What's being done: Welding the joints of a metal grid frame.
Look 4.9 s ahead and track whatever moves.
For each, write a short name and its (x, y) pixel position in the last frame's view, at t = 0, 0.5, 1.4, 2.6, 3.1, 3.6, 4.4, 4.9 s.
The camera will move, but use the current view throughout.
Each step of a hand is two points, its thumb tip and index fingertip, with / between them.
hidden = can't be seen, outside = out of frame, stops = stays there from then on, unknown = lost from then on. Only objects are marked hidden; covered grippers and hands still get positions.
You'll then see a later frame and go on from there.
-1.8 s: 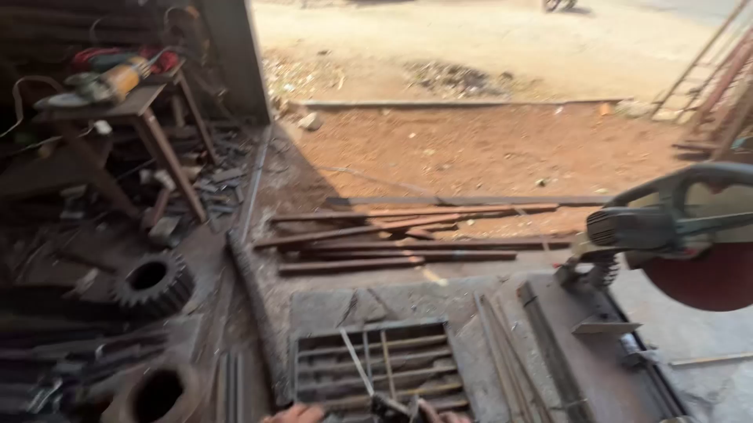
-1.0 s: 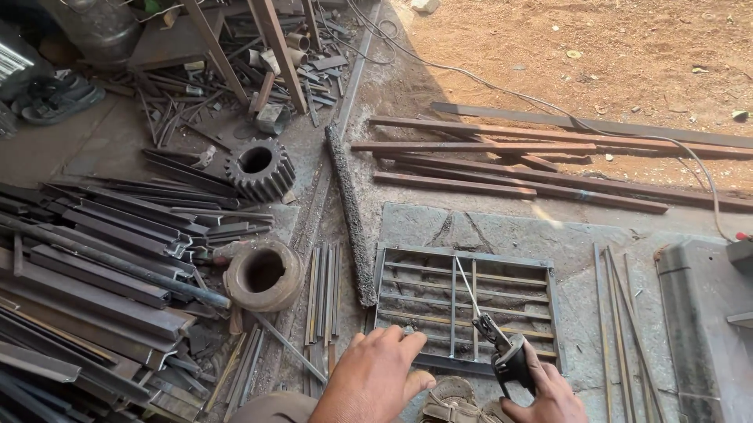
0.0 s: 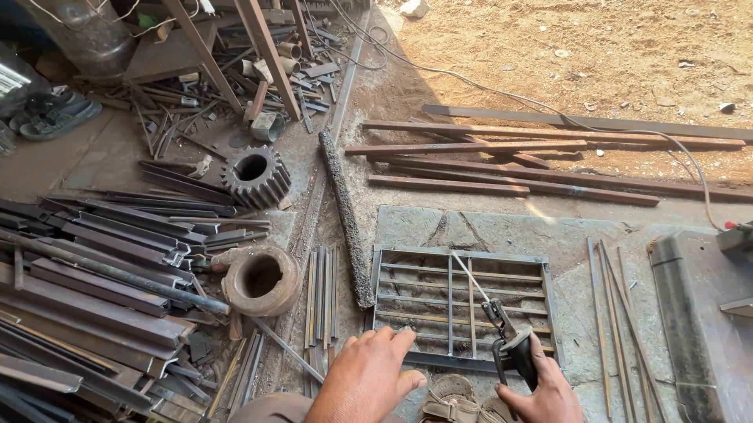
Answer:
left hand: (421, 385)/(405, 343) (424, 380)/(407, 340) (425, 379)/(408, 327) (437, 376)/(419, 329) (437, 375)/(421, 327) (434, 376)/(417, 329) (424, 378)/(405, 340) (424, 379)/(408, 335)
right hand: (502, 388)/(535, 331) (499, 387)/(538, 335) (497, 381)/(539, 331) (508, 384)/(546, 332) (507, 384)/(546, 330) (506, 383)/(536, 347) (518, 378)/(536, 345) (520, 370)/(540, 339)

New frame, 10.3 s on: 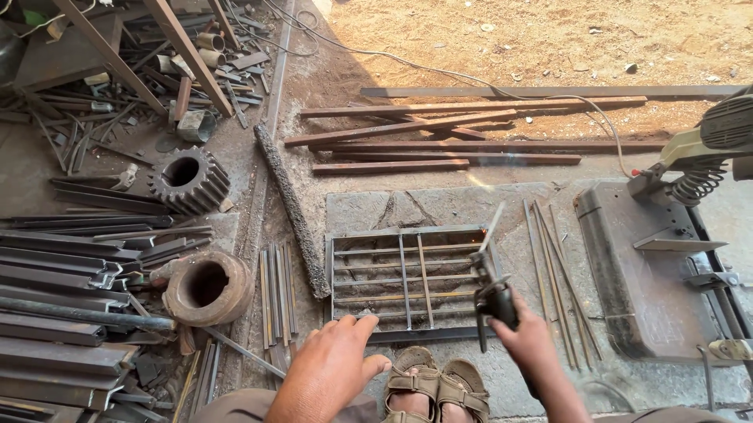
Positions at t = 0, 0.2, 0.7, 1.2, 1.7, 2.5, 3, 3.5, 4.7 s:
black electrode holder with welding rod: (495, 298) (468, 318) (473, 316) (475, 315) (476, 313) (474, 332) (477, 325) (468, 333) (474, 334)
left hand: (384, 367)/(370, 321) (379, 365)/(361, 321) (377, 366)/(357, 336) (379, 366)/(362, 327) (378, 366)/(360, 330) (410, 374)/(389, 335) (414, 372)/(395, 334) (440, 373)/(419, 330) (451, 360)/(430, 321)
right hand: (497, 314)/(516, 290) (478, 341)/(485, 297) (484, 343)/(490, 302) (485, 341)/(491, 300) (486, 341)/(492, 300) (480, 361)/(485, 315) (480, 354)/(488, 310) (476, 361)/(481, 318) (478, 362)/(485, 319)

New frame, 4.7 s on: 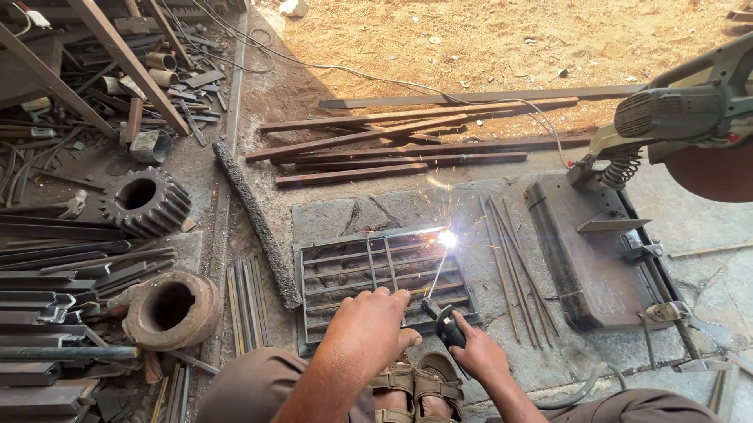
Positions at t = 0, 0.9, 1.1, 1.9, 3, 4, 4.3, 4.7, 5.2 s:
right hand: (451, 351)/(455, 309) (452, 357)/(459, 311) (453, 356)/(460, 312) (452, 358)/(459, 313) (456, 359)/(459, 315) (452, 365)/(458, 319) (454, 365)/(457, 320) stops

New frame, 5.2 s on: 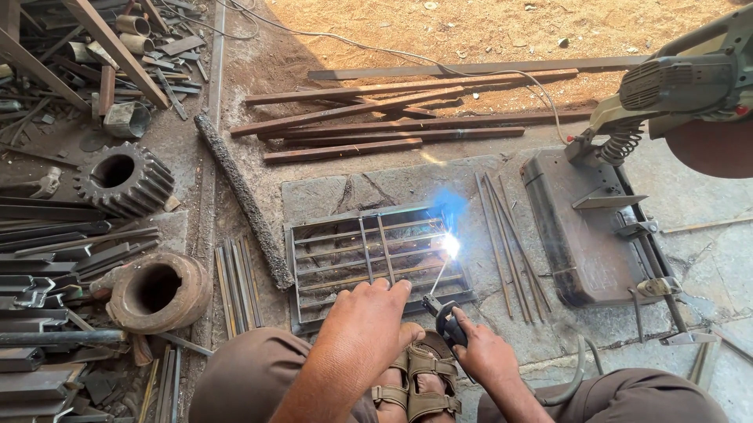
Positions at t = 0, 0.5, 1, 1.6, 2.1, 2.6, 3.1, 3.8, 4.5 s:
black electrode holder with welding rod: (448, 322) (449, 322) (450, 338) (450, 338) (452, 340) (453, 339) (453, 340) (456, 348) (458, 349)
right hand: (458, 350)/(457, 305) (458, 351)/(457, 307) (461, 366)/(458, 321) (464, 364)/(459, 321) (470, 367)/(460, 325) (472, 365)/(461, 324) (470, 368)/(461, 325) (475, 375)/(465, 333) (475, 378)/(466, 334)

